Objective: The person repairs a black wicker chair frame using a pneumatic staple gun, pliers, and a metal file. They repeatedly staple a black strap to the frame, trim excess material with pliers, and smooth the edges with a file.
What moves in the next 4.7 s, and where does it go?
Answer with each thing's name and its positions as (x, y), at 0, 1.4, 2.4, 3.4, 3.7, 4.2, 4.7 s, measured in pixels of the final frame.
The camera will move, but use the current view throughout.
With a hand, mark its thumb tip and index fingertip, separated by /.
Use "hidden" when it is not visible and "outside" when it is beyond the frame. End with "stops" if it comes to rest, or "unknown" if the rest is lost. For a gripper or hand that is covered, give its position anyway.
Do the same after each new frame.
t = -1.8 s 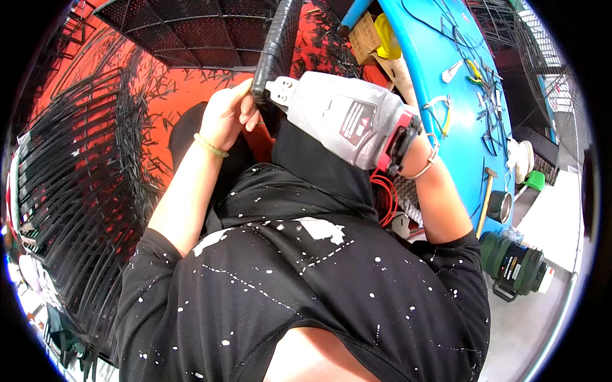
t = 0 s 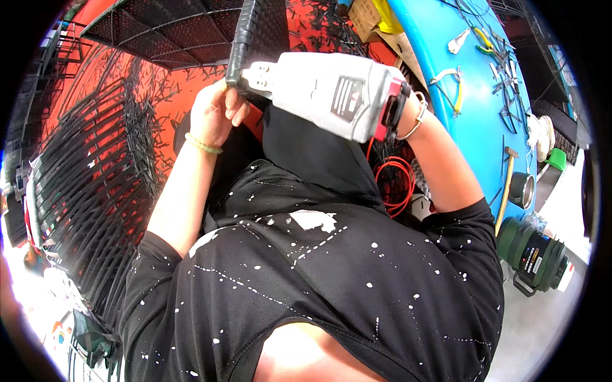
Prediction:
grey pneumatic staple gun: (330, 94) (456, 95) (487, 147) (486, 140) (486, 137) (490, 140) (492, 141)
black wicker strap: hidden hidden (199, 76) (178, 79) (174, 78) (191, 74) (189, 74)
left hand: (222, 78)/(225, 107) (223, 78)/(223, 100) (269, 78)/(248, 62) (221, 68)/(224, 70) (207, 72)/(224, 64) (254, 75)/(242, 71) (249, 68)/(241, 64)
right hand: (344, 107)/(337, 96) (435, 121)/(442, 111) (499, 146)/(492, 143) (499, 139)/(497, 142) (499, 138)/(503, 144) (505, 142)/(510, 160) (405, 83)/(415, 82)

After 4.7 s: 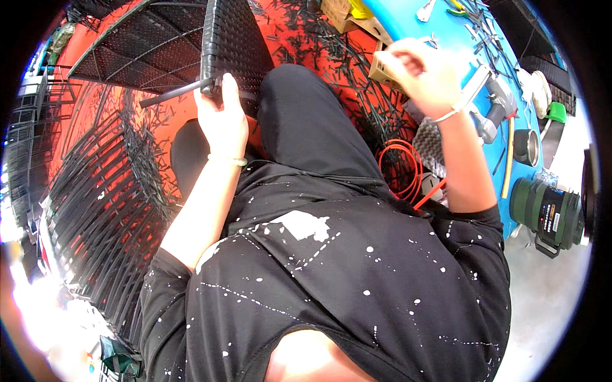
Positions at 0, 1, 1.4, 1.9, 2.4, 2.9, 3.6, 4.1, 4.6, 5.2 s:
black wicker chair frame: (210, 48) (208, 46) (205, 52) (200, 110) (204, 123) (200, 121) (196, 110) (201, 105) (200, 110) (202, 116)
yellow-handled cutting pliers: (428, 51) (428, 51) (428, 51) (443, 54) (320, 165) (301, 137) (205, 122) (190, 127) (181, 127) (175, 140)
black wicker strap: (174, 93) (176, 92) (175, 129) (157, 177) (147, 177) (176, 194) (173, 204) (163, 202) (167, 203) (162, 190)
left hand: (229, 76)/(221, 74) (235, 87)/(227, 80) (218, 111)/(216, 115) (212, 161)/(201, 154) (178, 182)/(152, 158) (186, 175)/(176, 165) (185, 178)/(174, 169) (181, 179)/(170, 171) (183, 180)/(172, 173) (180, 181)/(173, 177)
right hand: (379, 58)/(390, 56) (233, 91)/(231, 80) (357, 47)/(360, 41) (448, 60)/(456, 65) (346, 151)/(337, 158) (324, 160)/(300, 157) (232, 125)/(205, 80) (221, 117)/(190, 80) (210, 109)/(174, 97) (187, 114)/(160, 100)

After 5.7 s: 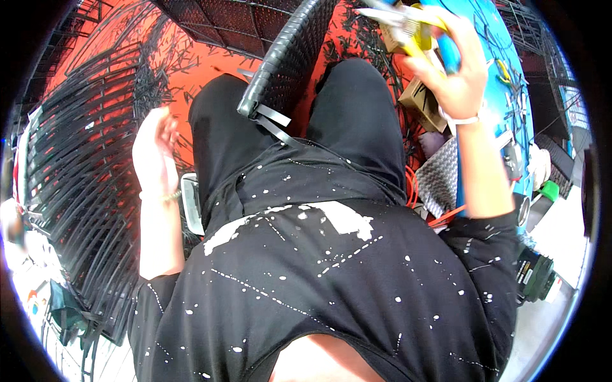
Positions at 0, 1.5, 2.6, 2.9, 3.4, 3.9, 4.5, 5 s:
black wicker chair frame: (277, 43) (268, 55) (286, 60) (290, 60) (282, 58) stops
yellow-handled cutting pliers: (406, 27) (366, 75) (349, 85) (380, 72) (448, 60) (492, 87) (485, 90) (485, 89)
short black wicker strap: (274, 116) hidden (256, 116) (258, 117) stops
left hand: (151, 113)/(164, 112) (231, 89)/(236, 107) (261, 125)/(258, 116) (247, 115)/(242, 88) (237, 111)/(227, 92) (241, 107)/(225, 100) stops
right hand: (411, 51)/(428, 14) (360, 106)/(380, 72) (347, 115)/(365, 80) (375, 99)/(389, 68) (443, 72)/(456, 62) (481, 85)/(502, 90) (477, 90)/(495, 95) (477, 89)/(495, 96)

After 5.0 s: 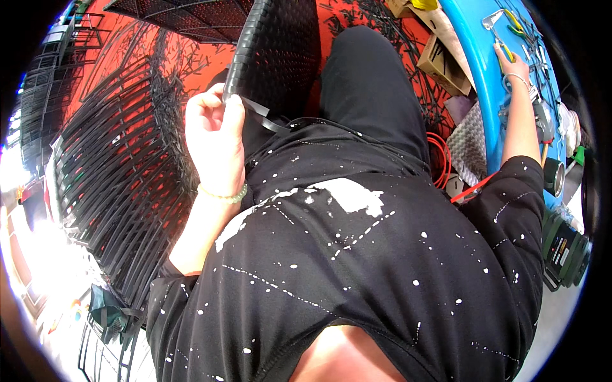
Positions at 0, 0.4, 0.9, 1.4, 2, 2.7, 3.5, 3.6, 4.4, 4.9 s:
black wicker chair frame: (263, 43) (264, 40) (255, 42) (240, 35) (257, 33) (269, 38) (274, 26) (268, 20) (242, 34) (240, 33)
yellow-handled cutting pliers: (502, 46) (504, 47) (510, 56) stops
short black wicker strap: (256, 107) (256, 107) (256, 107) (262, 97) (270, 84) hidden hidden hidden (269, 81) (267, 94)
left hand: (235, 97)/(219, 96) (231, 94)/(217, 89) (209, 97)/(229, 80) (251, 89)/(254, 85) (258, 85)/(262, 82) (252, 93)/(249, 87) (261, 92)/(251, 73) (273, 97)/(256, 75) (291, 99)/(267, 86) (289, 101)/(265, 86)
right hand: (494, 46)/(514, 53) (496, 47)/(516, 51) (371, 40)/(382, 53) (255, 91)/(276, 111) (277, 67)/(290, 93) (255, 80)/(250, 96) (241, 74)/(251, 94) (235, 76)/(254, 90) (277, 85)/(263, 69) (275, 79)/(280, 85)

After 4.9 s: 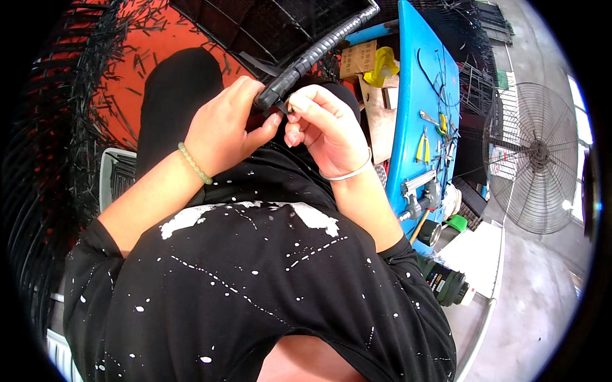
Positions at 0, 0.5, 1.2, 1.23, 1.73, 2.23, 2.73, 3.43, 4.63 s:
short black wicker strap: (283, 107) (283, 107) (287, 106) (287, 106) (290, 106) (299, 103) (279, 108) (291, 111) (276, 106)
right hand: (299, 100)/(294, 106) (290, 98)/(291, 107) (284, 101)/(294, 87) (284, 106)/(295, 89) (293, 113)/(299, 96) (289, 112)/(307, 95) (287, 123)/(284, 109) (304, 113)/(287, 102) (279, 115)/(277, 114)

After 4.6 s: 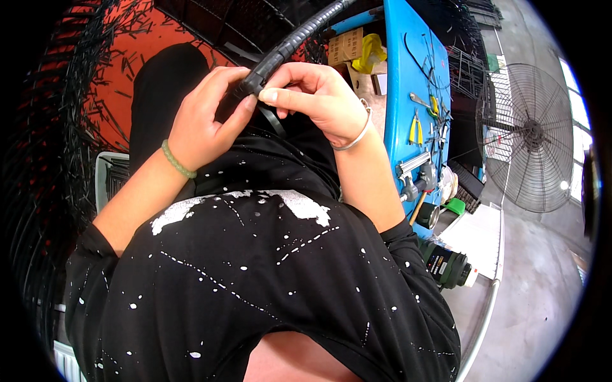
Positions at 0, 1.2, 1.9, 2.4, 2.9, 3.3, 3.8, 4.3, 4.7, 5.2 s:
black wicker chair frame: (268, 31) (270, 23) (273, 25) (286, 36) (297, 28) (298, 28) (288, 31) (289, 36) (295, 31) (298, 35)
short black wicker strap: (264, 90) (263, 83) (249, 74) (249, 73) (241, 68) (245, 63) (235, 59) (225, 56) (231, 57) (240, 58)
left hand: (250, 99)/(249, 74) (251, 101)/(251, 74) (246, 100)/(243, 78) (242, 58)/(210, 84) (238, 51)/(210, 79) (243, 48)/(222, 70) (236, 45)/(220, 67) (224, 42)/(207, 76) (237, 39)/(212, 71) (240, 60)/(214, 84)
right hand: (267, 96)/(265, 96) (271, 82)/(274, 85) (261, 86)/(271, 83) (261, 93)/(286, 65) (255, 86)/(276, 64) (261, 78)/(279, 60) (258, 98)/(276, 59) (252, 104)/(271, 65) (261, 86)/(273, 57) (263, 87)/(269, 60)

